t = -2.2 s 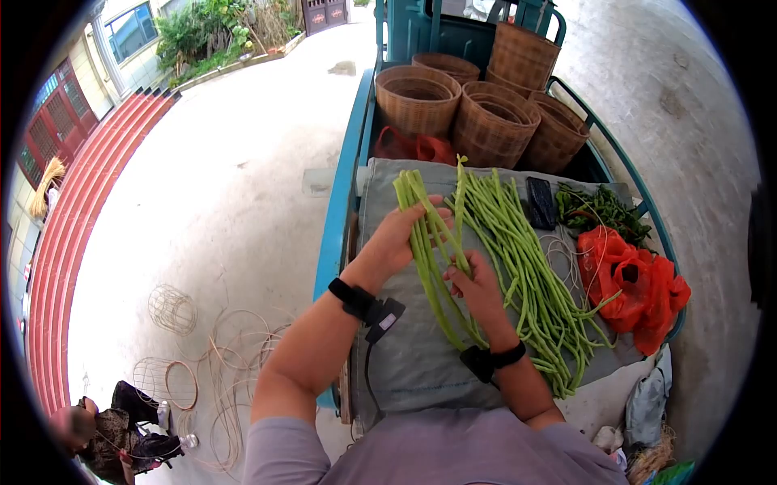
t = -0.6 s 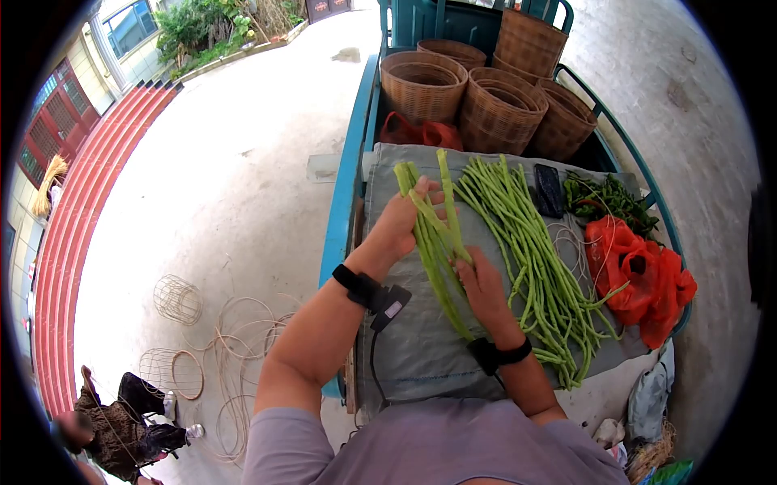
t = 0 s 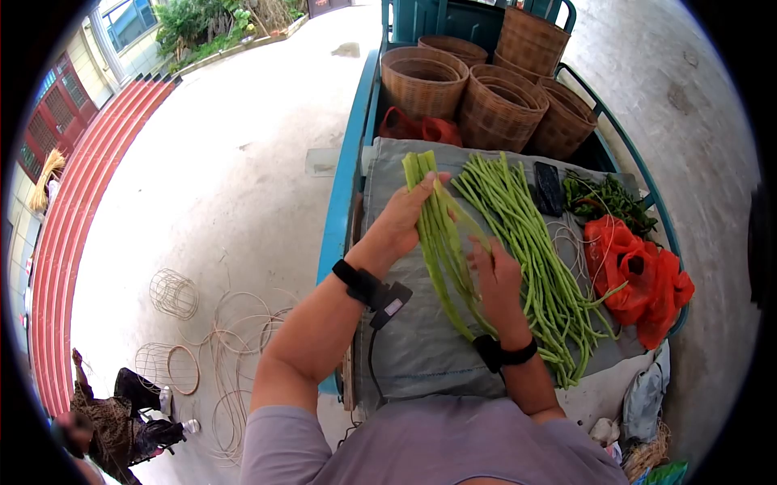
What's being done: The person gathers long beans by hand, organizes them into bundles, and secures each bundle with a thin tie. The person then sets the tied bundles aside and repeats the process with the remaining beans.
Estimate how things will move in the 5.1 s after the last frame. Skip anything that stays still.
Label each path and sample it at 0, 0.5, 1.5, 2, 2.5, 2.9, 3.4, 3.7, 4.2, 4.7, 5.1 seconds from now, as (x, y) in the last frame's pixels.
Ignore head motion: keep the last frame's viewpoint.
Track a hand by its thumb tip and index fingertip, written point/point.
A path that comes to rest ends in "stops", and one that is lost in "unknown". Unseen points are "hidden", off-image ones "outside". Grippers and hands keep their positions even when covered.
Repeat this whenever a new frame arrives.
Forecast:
first bundle of long green beans: (444, 249) (444, 250) (444, 270) (443, 265) (446, 261) (451, 261) (443, 259) (454, 255) (444, 256) (449, 261) (452, 281)
left hand: (431, 175)/(445, 178) (427, 171)/(443, 181) (426, 191)/(426, 193) (428, 187)/(433, 185) (435, 187)/(443, 187) (438, 182)/(449, 182) (437, 184)/(437, 184) (455, 193)/(443, 178) (464, 215)/(454, 206) (459, 212)/(453, 210) (451, 207)/(444, 211)
right hand: (475, 252)/(473, 240) (464, 246)/(468, 241) (490, 234)/(494, 226) (472, 242)/(475, 233) (463, 254)/(460, 242) (475, 253)/(472, 244) (432, 268)/(465, 223) (443, 265)/(464, 231) (436, 270)/(457, 232) (435, 272)/(453, 240) (477, 256)/(485, 249)

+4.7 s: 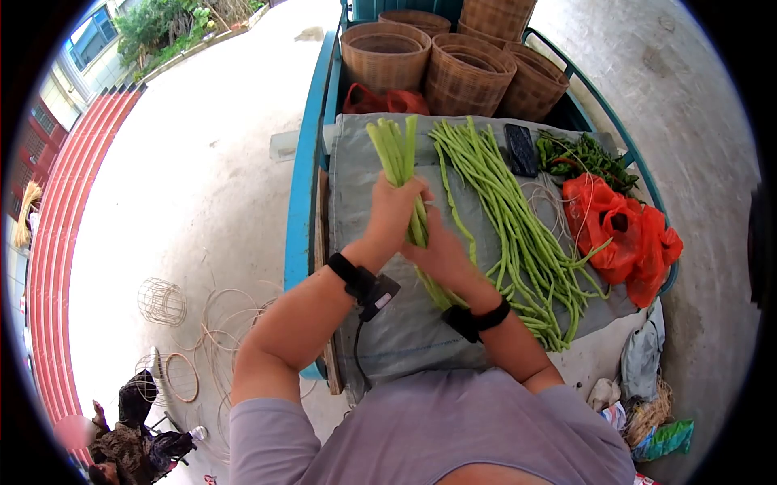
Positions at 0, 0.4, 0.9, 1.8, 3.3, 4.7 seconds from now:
first bundle of long green beans: (418, 229) (424, 250) (429, 247) (432, 230) (411, 268) (414, 263)
left hand: (423, 178)/(417, 177) (415, 174)/(408, 179) (412, 162)/(421, 168) (402, 151)/(404, 159) (385, 158)/(385, 166) (403, 164)/(403, 168)
right hand: (404, 243)/(421, 208) (451, 224)/(459, 215) (468, 235)/(460, 213) (477, 263)/(485, 265) (506, 289)/(507, 281) (568, 172)/(570, 176)

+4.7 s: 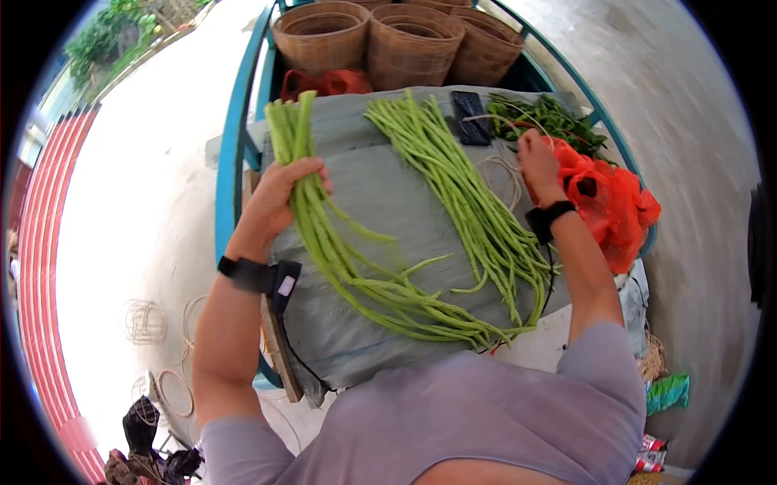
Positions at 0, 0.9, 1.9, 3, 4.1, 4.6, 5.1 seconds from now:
first bundle of long green beans: (342, 264) (330, 259) (323, 284) (333, 285) (334, 297) (338, 287) (337, 282)
thin beige tie: (518, 122) (332, 167) (321, 188) (321, 229) (332, 256) (332, 241) (336, 234)
left hand: (316, 158)/(318, 162) (337, 178)/(339, 167) (318, 168)/(359, 195) (307, 149)/(371, 197) (362, 217)/(382, 208) (354, 200)/(374, 200) (352, 182)/(366, 192)
right hand: (522, 138)/(526, 141) (354, 157)/(340, 159) (321, 131)/(299, 138) (349, 150)/(345, 163) (354, 168)/(355, 175) (358, 169)/(358, 163) (350, 167)/(354, 150)

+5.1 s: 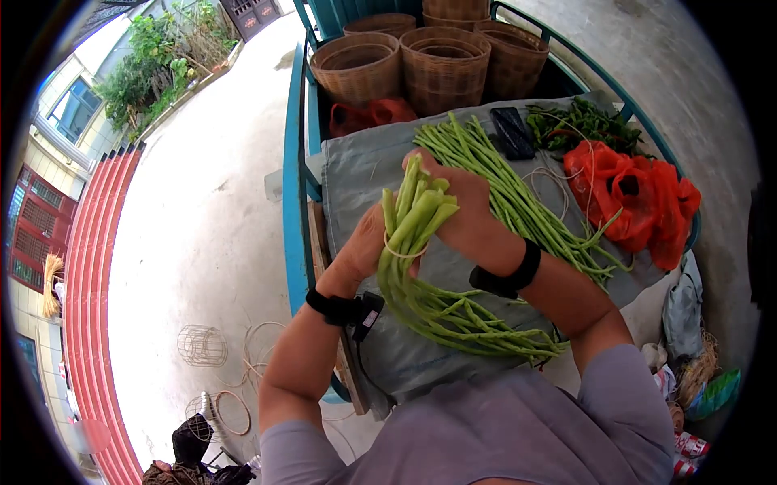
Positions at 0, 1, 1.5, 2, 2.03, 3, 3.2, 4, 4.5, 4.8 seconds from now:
first bundle of long green beans: (407, 297) (404, 299) (408, 298) (409, 297) (409, 297) (409, 297) (410, 295) (400, 281) (409, 269) (412, 260)
thin beige tie: (403, 255) (391, 253) (394, 241) (395, 238) (395, 239) (399, 233) (397, 229) (369, 211) (370, 184) (376, 163)
left hand: (414, 207)/(427, 215) (393, 201)/(417, 208) (399, 192)/(418, 202) (398, 191)/(414, 198) (398, 191)/(414, 197) (392, 188)/(411, 195) (385, 189)/(402, 192) (341, 181)/(356, 183) (349, 193)/(364, 193) (367, 198)/(377, 202)
right hand: (410, 193)/(412, 178) (397, 178)/(412, 164) (424, 192)/(422, 202) (427, 201)/(417, 209) (427, 202)/(417, 211) (424, 197)/(422, 209) (425, 209)/(420, 214) (394, 261)/(414, 214) (393, 259)/(388, 237) (388, 213)/(382, 213)

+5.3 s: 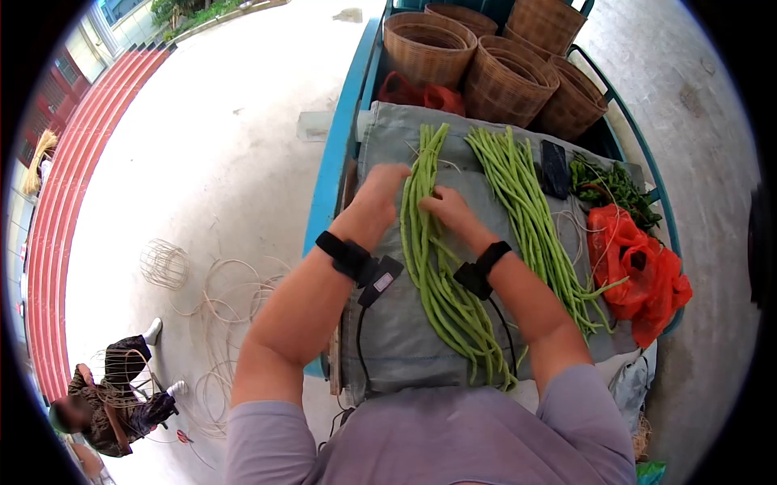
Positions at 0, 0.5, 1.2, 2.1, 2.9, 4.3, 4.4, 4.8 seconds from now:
second bundle of long green beans: hidden hidden hidden hidden hidden (527, 205) (531, 217) (473, 250)
left hand: (416, 172)/(409, 178) (436, 245)/(424, 232) (436, 245)/(423, 239) (434, 245)/(429, 228) (433, 244)/(426, 231) (450, 188)/(440, 194) (453, 179)/(442, 199) (416, 141)/(436, 155)
right hand: (421, 200)/(427, 204) (442, 170)/(450, 164) (423, 152)/(433, 134) (437, 195)/(440, 188) (435, 212)/(430, 207) (523, 207)/(531, 201) (524, 209)/(533, 205) (473, 260)/(482, 251)

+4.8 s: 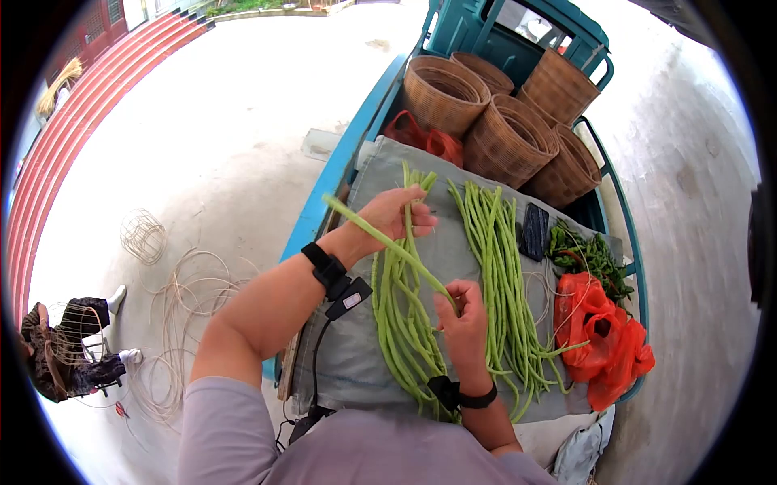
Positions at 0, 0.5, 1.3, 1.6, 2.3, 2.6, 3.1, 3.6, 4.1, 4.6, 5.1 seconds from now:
second bundle of long green beans: (439, 289) (431, 271) (414, 291) (414, 286) (421, 277) (417, 272) (412, 277) (421, 270) (425, 268) stops
left hand: (409, 180)/(424, 197) (412, 178)/(435, 183) (411, 191)/(415, 207) (416, 189)/(427, 202) (417, 185)/(433, 190) (418, 190)/(421, 200) (416, 196)/(426, 204) (429, 189)/(441, 193) (432, 189)/(448, 192) (431, 187)/(450, 195) (426, 180)/(449, 186)
right hand: (437, 298)/(448, 291) (436, 288)/(444, 287) (475, 259)/(489, 254) (481, 247)/(494, 241) (433, 272)/(437, 257) (451, 254)/(451, 244) (475, 239)/(485, 233) (442, 247)/(436, 240) (431, 252)/(423, 244) (429, 261)/(424, 257) (439, 256)/(425, 251)

